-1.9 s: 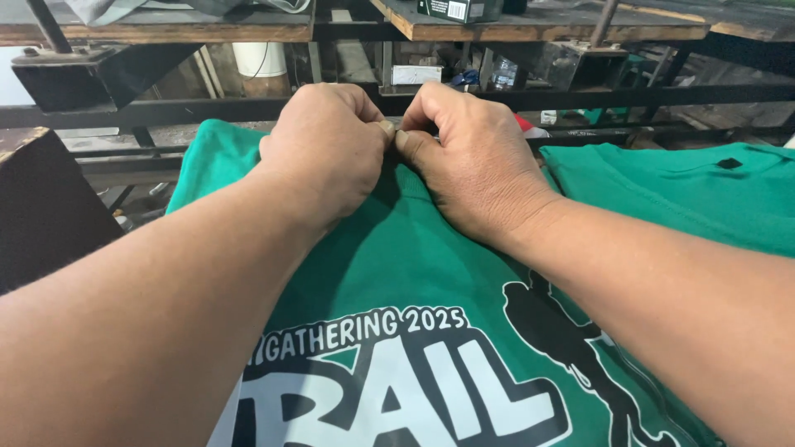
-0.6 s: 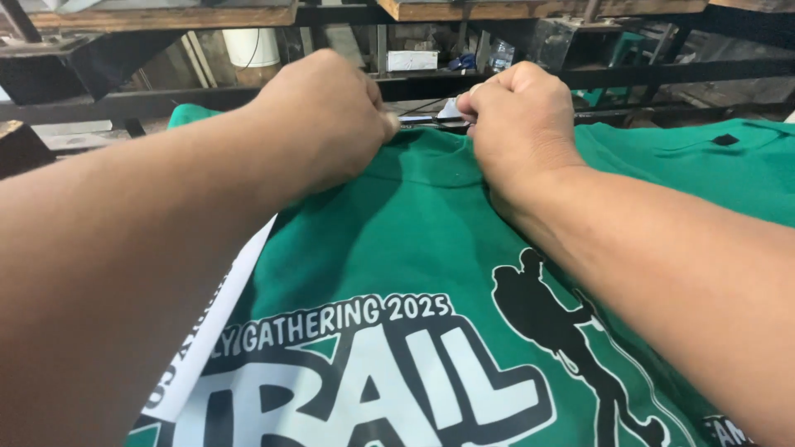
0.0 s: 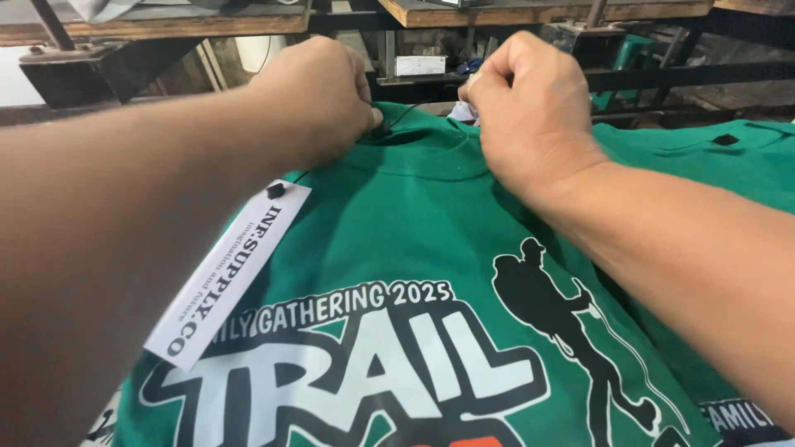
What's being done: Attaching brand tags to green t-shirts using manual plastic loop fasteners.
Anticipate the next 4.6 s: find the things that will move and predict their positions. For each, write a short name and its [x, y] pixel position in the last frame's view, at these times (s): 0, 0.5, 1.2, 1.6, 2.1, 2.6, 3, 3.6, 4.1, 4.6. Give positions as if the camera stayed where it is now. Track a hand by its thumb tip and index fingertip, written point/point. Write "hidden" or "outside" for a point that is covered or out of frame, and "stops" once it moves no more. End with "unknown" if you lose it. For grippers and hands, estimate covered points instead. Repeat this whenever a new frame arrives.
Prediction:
green printed t-shirt: [391, 298] [394, 304] [395, 324] [395, 324] [395, 324] [362, 390] [411, 412] outside outside outside
white brand tag with black loop: [230, 273] [284, 207] [365, 129] [369, 131] [314, 163] stops
left hand: [376, 121]/[362, 119] [365, 106]/[369, 120] [355, 150]/[354, 114] [350, 136]/[348, 128] [411, 188]/[363, 95] [645, 446]/[582, 349] outside outside outside outside/[647, 345]
right hand: [474, 83]/[485, 101] [578, 104]/[567, 116] [604, 119]/[602, 126] [625, 132]/[612, 155] [649, 167]/[639, 180] [615, 354]/[622, 376] [675, 394]/[660, 378] [747, 417]/[736, 405] [791, 366]/[767, 378] outside/[633, 293]

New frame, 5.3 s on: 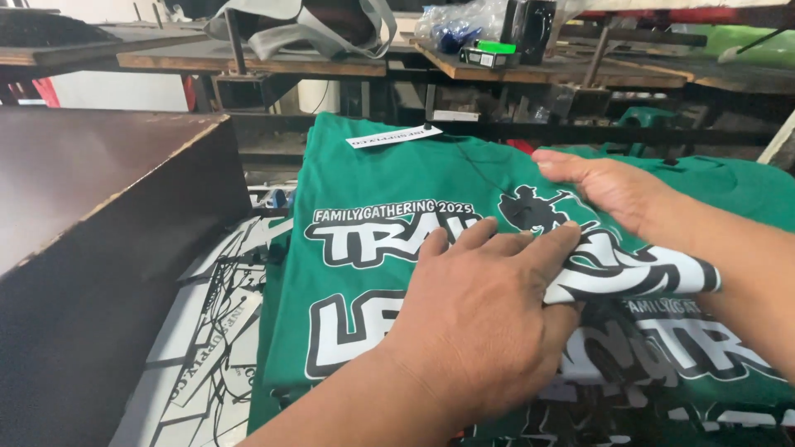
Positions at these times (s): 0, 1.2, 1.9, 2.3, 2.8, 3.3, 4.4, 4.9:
green printed t-shirt: [441, 242] [441, 239] [443, 236] [590, 239] outside outside outside outside
white brand tag with black loop: [394, 135] [392, 136] [401, 134] [514, 138] outside outside outside outside
left hand: [562, 314]/[568, 232] [570, 304]/[541, 258] [576, 266]/[591, 283] outside/[747, 326] outside unknown
right hand: [543, 170]/[527, 156] [524, 156]/[516, 125] [540, 143]/[526, 107] [694, 151]/[674, 104] outside outside outside unknown

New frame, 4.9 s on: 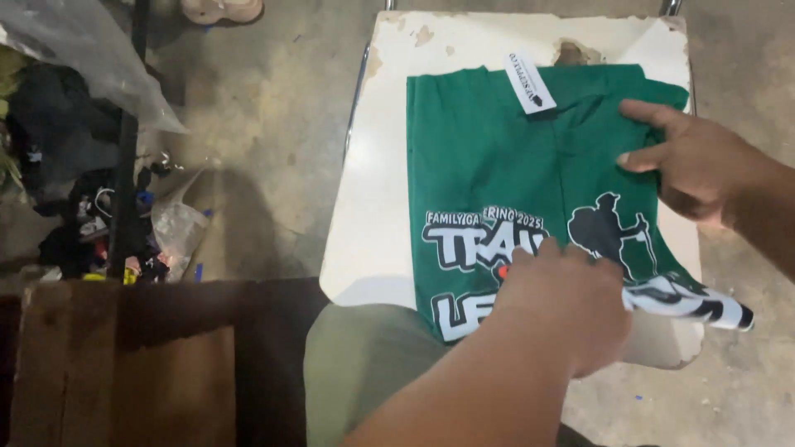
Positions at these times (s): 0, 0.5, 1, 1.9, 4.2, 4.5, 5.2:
green printed t-shirt: [540, 205] [531, 197] [513, 174] [524, 332] hidden hidden hidden
white brand tag with black loop: [530, 83] [513, 71] [513, 71] [513, 71] hidden hidden hidden
left hand: [612, 310]/[599, 284] [539, 308]/[561, 266] [521, 282]/[536, 215] [414, 353]/[395, 196] unknown
right hand: [638, 173]/[630, 107] [549, 232]/[549, 182] [529, 206]/[534, 151] [472, 213]/[489, 108] unknown

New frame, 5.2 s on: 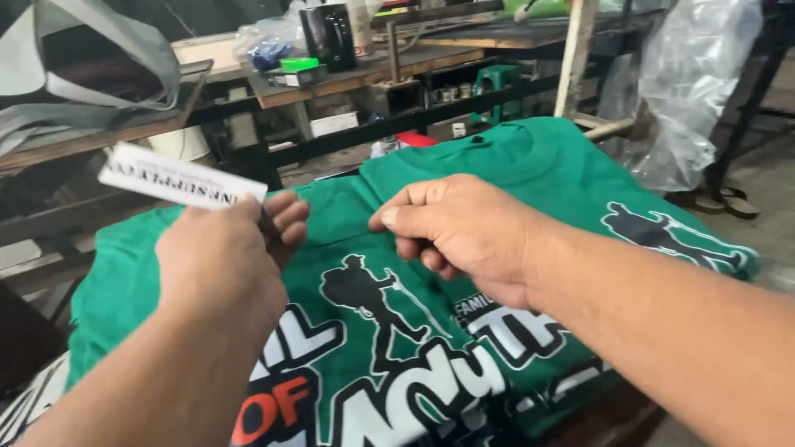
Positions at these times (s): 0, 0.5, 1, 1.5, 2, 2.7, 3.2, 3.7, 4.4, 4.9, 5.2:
white brand tag with black loop: [184, 178] [250, 236] [342, 270] [381, 252] hidden hidden hidden hidden hidden hidden hidden
green printed t-shirt: [534, 205] [534, 205] [534, 205] [530, 280] [534, 262] [520, 242] [517, 253] [506, 257] [518, 260] stops
left hand: [253, 205]/[244, 196] [316, 197]/[341, 174] [457, 172]/[452, 181] [443, 158]/[444, 164] [471, 149]/[471, 156] [475, 132]/[468, 136] [471, 135]/[462, 141] [455, 124]/[453, 135] [453, 151]/[454, 158] stops
right hand: [384, 216]/[373, 233] [440, 216]/[441, 228] [459, 178]/[466, 174] [484, 138]/[489, 142] [498, 144]/[493, 141] [478, 131]/[479, 134] [475, 129]/[482, 136] [498, 138]/[495, 134] [497, 147]/[491, 153] [499, 146]/[490, 151] [495, 147]/[487, 145]

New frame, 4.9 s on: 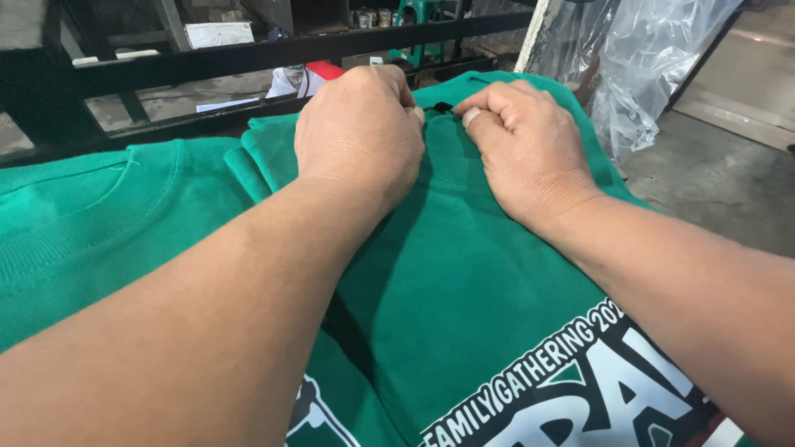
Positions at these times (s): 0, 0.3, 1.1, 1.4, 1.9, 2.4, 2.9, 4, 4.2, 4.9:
left hand: [404, 115]/[406, 126] [405, 115]/[407, 125] [411, 110]/[408, 121] [427, 106]/[419, 116] [406, 122]/[412, 123] [410, 114]/[417, 122] [418, 105]/[424, 119] [424, 96]/[418, 117] [425, 96]/[420, 112] [409, 101]/[416, 110]
right hand: [476, 113]/[457, 118] [471, 115]/[454, 108] [478, 116]/[458, 116] [479, 116]/[478, 85] [471, 94]/[449, 79] [460, 82]/[456, 66] [440, 98]/[433, 80] [442, 100]/[439, 109] [442, 97]/[439, 109] [471, 95]/[463, 84]

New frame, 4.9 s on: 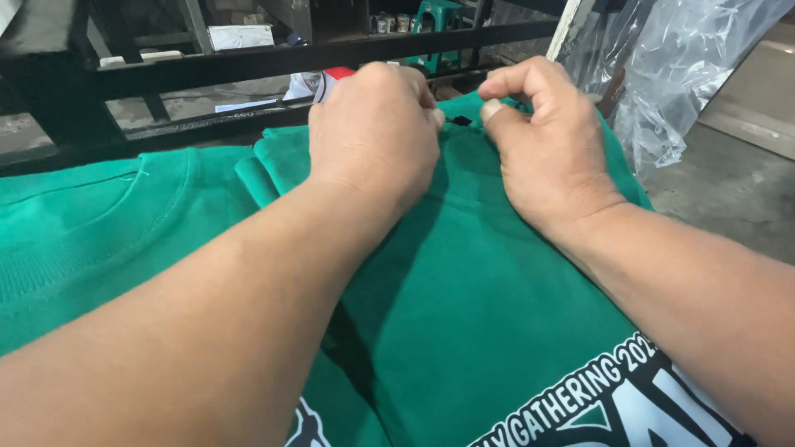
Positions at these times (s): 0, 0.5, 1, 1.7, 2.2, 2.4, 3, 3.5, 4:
left hand: [424, 116]/[430, 124] [431, 107]/[427, 125] [438, 114]/[439, 123] [421, 108]/[421, 123] [418, 113]/[419, 128] [419, 113]/[419, 127] [390, 115]/[390, 130] [415, 110]/[425, 122] [416, 115]/[430, 126]
right hand: [488, 110]/[480, 99] [448, 124]/[450, 114] [461, 111]/[467, 129] [500, 125]/[500, 108] [467, 129]/[446, 128] [459, 125]/[456, 137] [466, 123]/[467, 132] stops

